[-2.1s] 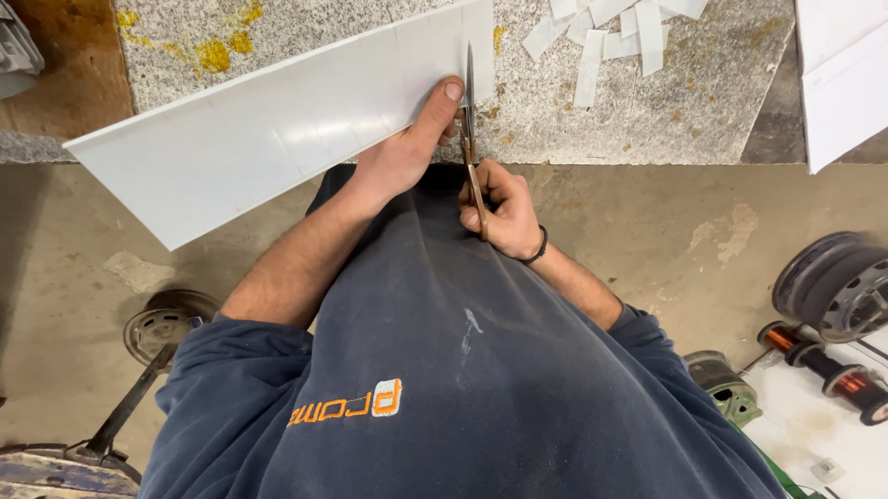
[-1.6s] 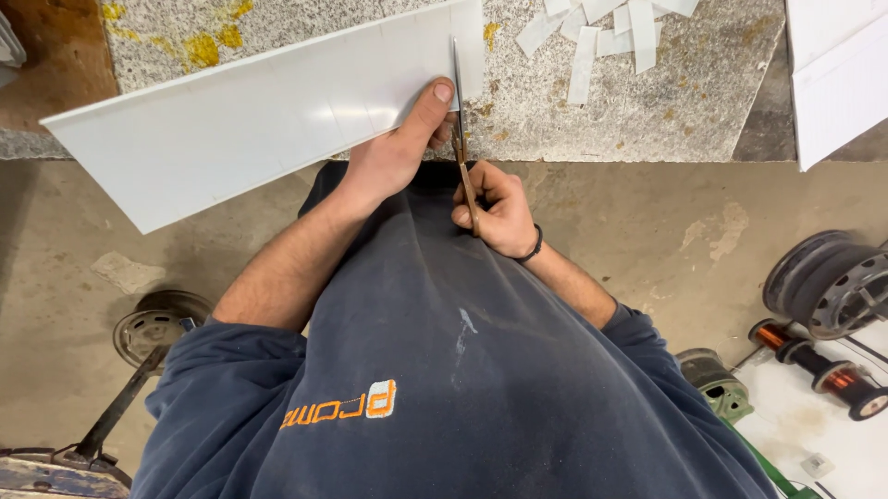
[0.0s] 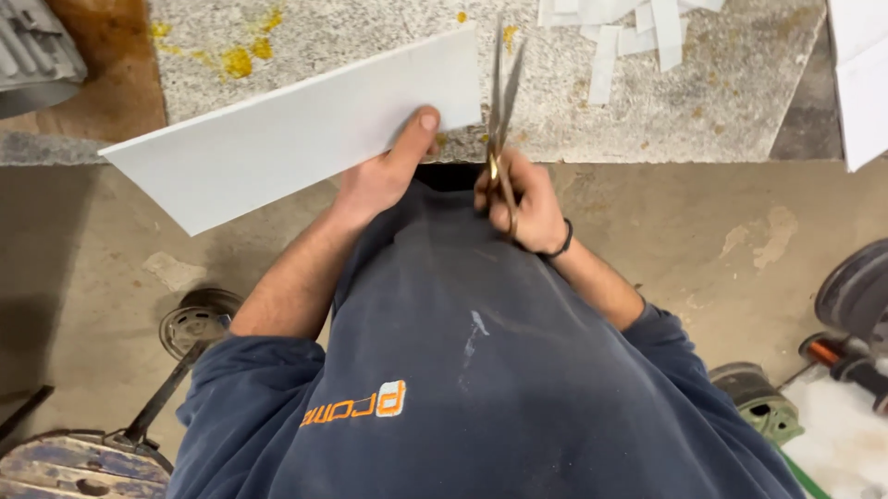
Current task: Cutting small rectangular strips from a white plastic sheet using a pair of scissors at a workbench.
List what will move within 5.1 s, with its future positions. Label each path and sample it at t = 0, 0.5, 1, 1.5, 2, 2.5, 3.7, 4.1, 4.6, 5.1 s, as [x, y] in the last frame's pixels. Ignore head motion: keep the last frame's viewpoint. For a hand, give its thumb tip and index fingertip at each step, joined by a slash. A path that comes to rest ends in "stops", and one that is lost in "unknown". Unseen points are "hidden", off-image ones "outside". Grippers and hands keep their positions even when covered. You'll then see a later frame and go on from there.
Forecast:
white plastic sheet: [305, 125] [328, 120] [329, 125] [333, 132] [327, 131] [324, 128] [348, 130] [347, 141] stops
brass-handled scissors: [495, 146] [480, 157] [482, 158] [481, 157] [481, 155] [480, 148] [488, 151] stops
left hand: [431, 118]/[435, 120] [459, 113]/[465, 122] [459, 116]/[466, 122] [461, 119]/[469, 123] [456, 120]/[465, 120] [457, 119]/[466, 121] [466, 143]/[473, 159] [470, 147]/[474, 169] [469, 151]/[473, 173] [469, 155]/[476, 174]
right hand: [486, 202]/[487, 180] [474, 231]/[478, 200] [476, 232]/[479, 201] [469, 228]/[482, 205] [467, 227]/[485, 210] [466, 222]/[491, 210] [491, 217]/[468, 179] [482, 217]/[470, 181] [480, 217]/[470, 182] [486, 222]/[466, 174]

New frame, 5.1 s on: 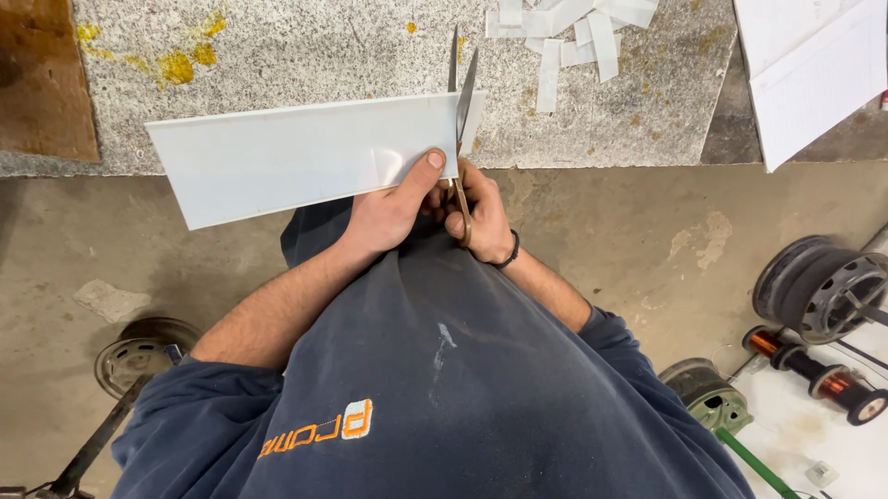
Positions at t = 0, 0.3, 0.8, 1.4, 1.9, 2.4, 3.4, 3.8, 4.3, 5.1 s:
white plastic sheet: [308, 152] [307, 155] [312, 159] [267, 130] [284, 141] [289, 137] [295, 147] [300, 149] [291, 152] [293, 147]
brass-handled scissors: [458, 155] [456, 155] [481, 127] [449, 150] [427, 168] [429, 166] [432, 158] [432, 158] [429, 156] [468, 118]
left hand: [435, 159]/[442, 177] [433, 158]/[441, 175] [437, 171]/[440, 180] [382, 127]/[387, 127] [398, 131]/[404, 138] [403, 131]/[412, 132] [400, 136]/[411, 138] [407, 145]/[419, 161] [399, 147]/[408, 170] [381, 148]/[383, 156]
right hand: [454, 225]/[432, 178] [448, 227]/[436, 190] [453, 179]/[467, 173] [457, 221]/[438, 185] [434, 244]/[426, 199] [430, 240]/[433, 207] [423, 231]/[451, 215] [426, 231]/[441, 212] [426, 226]/[444, 213] [451, 191]/[472, 175]

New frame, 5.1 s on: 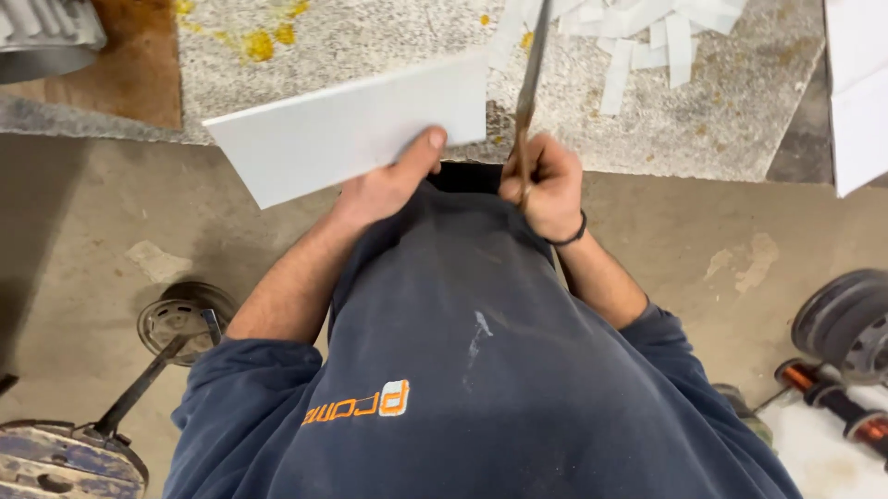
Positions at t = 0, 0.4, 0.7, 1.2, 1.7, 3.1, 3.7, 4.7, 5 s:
white plastic sheet: [354, 125] [356, 112] [360, 116] [365, 121] [375, 128] [378, 132] [372, 134] [366, 91] [373, 98]
brass-handled scissors: [524, 114] [475, 161] [473, 159] [475, 161] [479, 159] [487, 151] [500, 135] [464, 147] [464, 149]
left hand: [439, 134]/[438, 143] [441, 120]/[451, 130] [445, 120]/[451, 125] [447, 124]/[455, 125] [452, 126]/[460, 143] [468, 144]/[471, 159] [463, 148]/[467, 165] [431, 106]/[440, 103] [434, 111]/[446, 110]
right hand: [498, 185]/[520, 172] [469, 237]/[478, 204] [469, 236]/[479, 205] [469, 235]/[482, 210] [469, 231]/[493, 213] [474, 223]/[483, 206] [475, 201]/[489, 190] [460, 224]/[465, 191] [457, 223]/[468, 193]

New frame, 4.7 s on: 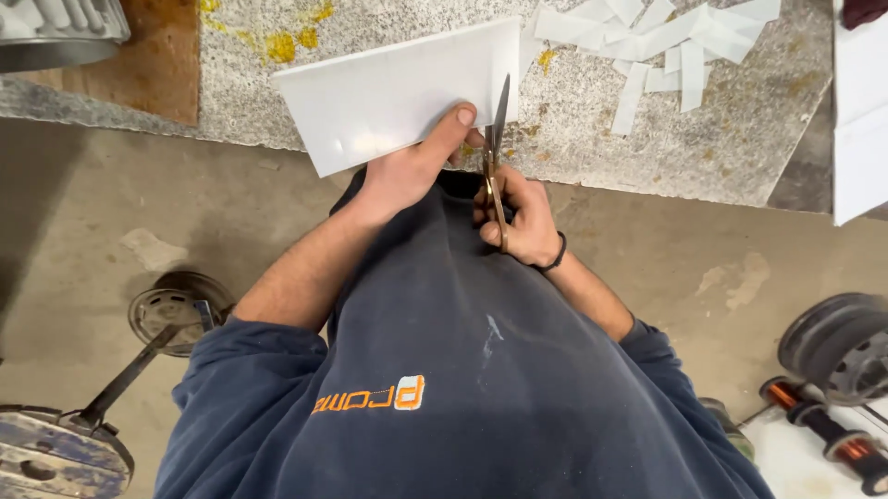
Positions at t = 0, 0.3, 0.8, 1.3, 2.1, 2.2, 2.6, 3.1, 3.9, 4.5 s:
white plastic sheet: [402, 94] [408, 102] [416, 107] [420, 110] [411, 108] [410, 105] [419, 120] [444, 154] [411, 104] [426, 111]
brass-handled scissors: [491, 157] [492, 159] [494, 161] [498, 159] [498, 153] [499, 153] [504, 150] [569, 91] [510, 168] [496, 163]
left hand: [467, 114]/[473, 112] [470, 119]/[478, 119] [477, 120]/[483, 121] [481, 123]/[487, 128] [478, 123]/[483, 129] [479, 121]/[484, 127] [490, 134]/[489, 157] [501, 187]/[507, 148] [463, 118]/[470, 116] [482, 127]/[482, 133]
right hand: [484, 232]/[486, 199] [481, 231]/[489, 202] [481, 231]/[490, 203] [484, 230]/[495, 209] [479, 223]/[508, 213] [481, 225]/[506, 212] [487, 219]/[499, 203] [517, 152]/[539, 137] [502, 226]/[504, 169] [489, 239]/[494, 207]

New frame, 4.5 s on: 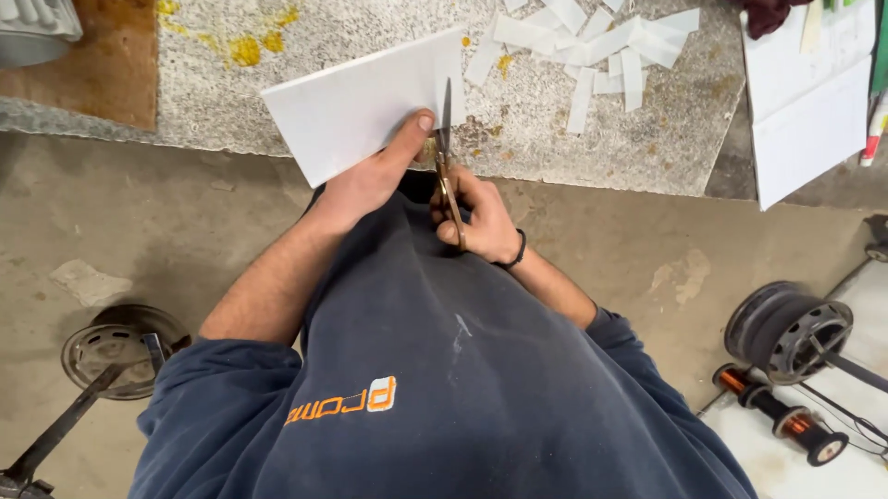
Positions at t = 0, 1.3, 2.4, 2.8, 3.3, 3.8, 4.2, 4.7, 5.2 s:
white plastic sheet: [368, 104] [370, 108] [356, 106] [370, 125] [369, 134] [390, 156] [361, 65] [380, 81] [387, 90]
brass-handled scissors: [443, 157] [442, 156] [439, 152] [448, 150] [455, 142] [500, 116] [445, 149] [440, 153] [441, 156]
left hand: [426, 119]/[427, 126] [428, 122]/[434, 134] [417, 119]/[428, 130] [430, 138]/[440, 151] [423, 145]/[429, 164] [409, 182]/[412, 154] [385, 93]/[391, 90] [409, 108]/[414, 102] [413, 115]/[418, 106]
right hand: [440, 233]/[443, 201] [435, 229]/[448, 210] [436, 226]/[451, 213] [439, 223]/[454, 207] [438, 208]/[437, 179] [457, 167]/[473, 155] [439, 224]/[439, 188] [435, 221]/[439, 191] [434, 223]/[442, 197]

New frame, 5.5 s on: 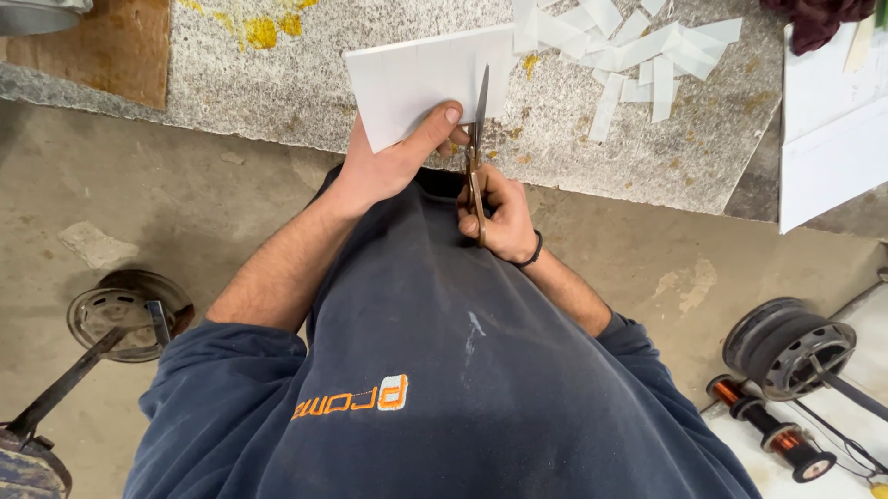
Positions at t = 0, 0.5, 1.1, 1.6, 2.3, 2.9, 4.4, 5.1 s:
white plastic sheet: [427, 83] [428, 88] [425, 101] [440, 132] [429, 65] [443, 80] [441, 80] [465, 145]
brass-handled scissors: [475, 152] [476, 153] [479, 147] [524, 119] [467, 151] [470, 156] [474, 145] [544, 112]
left hand: [454, 111]/[459, 105] [454, 117]/[459, 112] [460, 123]/[464, 128] [465, 150]/[469, 153] [432, 98]/[443, 99] [447, 110]/[451, 108] [451, 112]/[456, 117] [473, 174]/[477, 161]
right hand: [460, 223]/[472, 203] [460, 227]/[478, 209] [456, 217]/[472, 203] [496, 175]/[496, 165] [466, 225]/[460, 193] [459, 225]/[465, 196] [455, 218]/[480, 204] [493, 161]/[507, 152]

